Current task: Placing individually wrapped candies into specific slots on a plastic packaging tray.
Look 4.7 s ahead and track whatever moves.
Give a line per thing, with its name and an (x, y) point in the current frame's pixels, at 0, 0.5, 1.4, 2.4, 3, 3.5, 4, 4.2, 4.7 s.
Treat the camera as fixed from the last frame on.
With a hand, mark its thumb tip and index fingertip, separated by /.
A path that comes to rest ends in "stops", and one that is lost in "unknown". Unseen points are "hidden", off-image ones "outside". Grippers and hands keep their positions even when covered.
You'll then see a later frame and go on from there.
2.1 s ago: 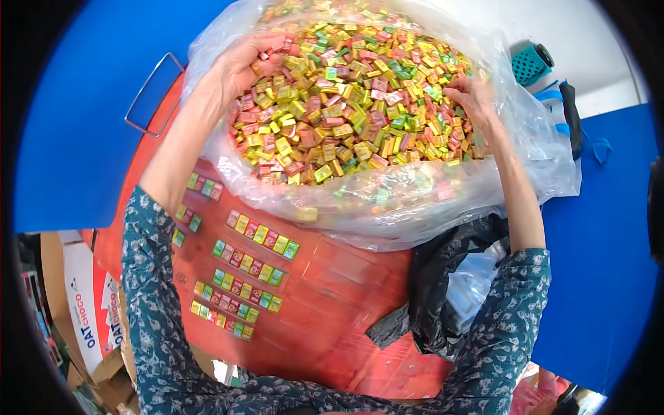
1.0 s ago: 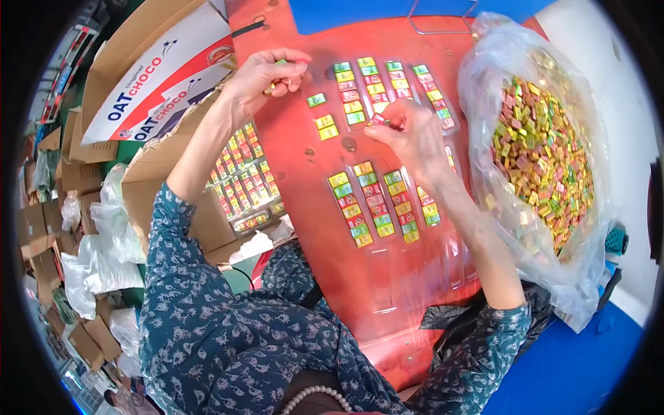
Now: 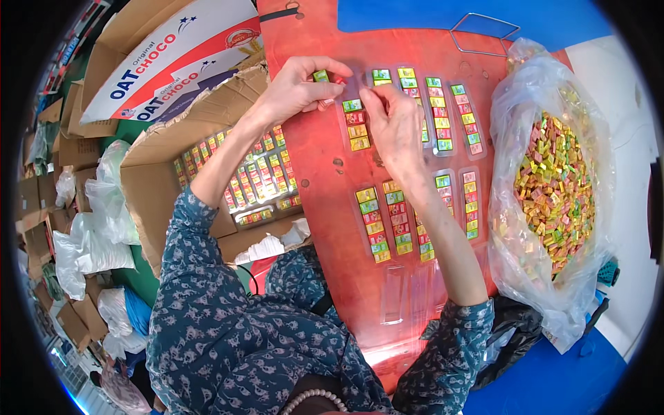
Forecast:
green wrapped candy: (321, 76) (319, 55) (342, 62) hidden (349, 68) hidden hidden hidden (338, 54)
yellow wrapped candy: hidden hidden hidden hidden (325, 75) (329, 70) (331, 50) (330, 47) (351, 61)
handful of red wrapped candies: hidden hidden (383, 92) (413, 109) (414, 88) hidden hidden hidden hidden
left hand: (340, 89)/(347, 80) (340, 61)/(341, 61) (362, 70)/(357, 69) (360, 84)/(356, 79) (339, 35)/(362, 61) (331, 28)/(365, 53) (315, 16)/(339, 20) (320, 17)/(345, 21) (326, 41)/(346, 45)
right hand: (363, 96)/(371, 98) (360, 74)/(365, 80) (390, 81)/(386, 82) (401, 81)/(396, 82) (425, 65)/(407, 62) (341, 64)/(346, 59) (343, 38)/(352, 35) (338, 43)/(345, 37) (352, 60)/(350, 62)

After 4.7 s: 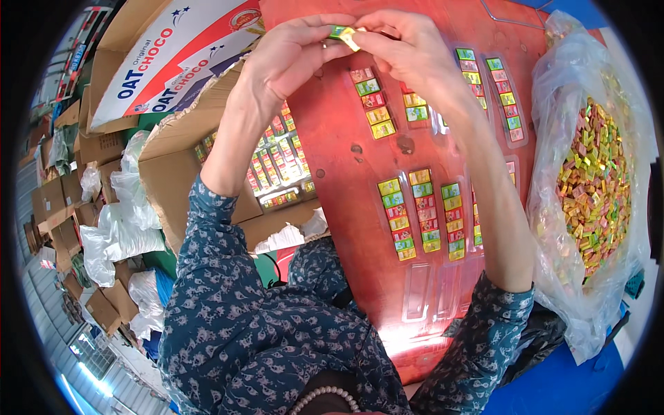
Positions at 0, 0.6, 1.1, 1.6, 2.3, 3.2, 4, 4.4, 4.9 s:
green wrapped candy: (338, 32) (333, 40) (332, 49) (332, 59) (337, 79) (338, 82) (340, 96) (342, 98) (316, 85)
yellow wrapped candy: (351, 39) (358, 49) (352, 65) (354, 63) (365, 50) stops
handful of red wrapped candies: hidden (392, 43) (377, 54) (392, 52) hidden (412, 109) hidden hidden (423, 119)
left hand: (321, 18)/(348, 20) (326, 33)/(335, 26) (343, 53)/(341, 46) (348, 68)/(340, 61) (352, 88)/(347, 81) (353, 91)/(346, 83) (358, 104)/(350, 98) (358, 107)/(348, 96) (350, 91)/(348, 87)
right hand: (353, 38)/(354, 40) (364, 54)/(369, 46) (363, 64)/(365, 52) (371, 63)/(374, 54) (387, 111)/(393, 101) (384, 107)/(393, 99) (386, 116)/(396, 117) (390, 123)/(402, 121) (391, 116)/(402, 113)

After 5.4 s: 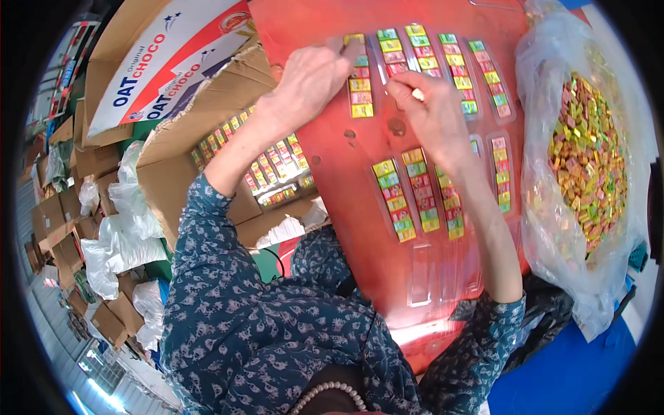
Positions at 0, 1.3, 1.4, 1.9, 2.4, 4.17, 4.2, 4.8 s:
handful of red wrapped candies: (417, 94) hidden hidden (475, 309) (547, 270) hidden hidden (534, 253)
left hand: (331, 64)/(353, 46) (435, 180)/(469, 203) (443, 210)/(471, 237) (486, 283)/(497, 297) (552, 266)/(551, 270) (538, 241)/(541, 243) (538, 240)/(541, 243) (539, 241)/(539, 237)
right hand: (395, 86)/(394, 85) (442, 249)/(454, 225) (440, 272)/(449, 249) (479, 316)/(489, 305) (546, 276)/(551, 264) (536, 261)/(538, 258) (535, 261)/(538, 258) (533, 257)/(538, 255)

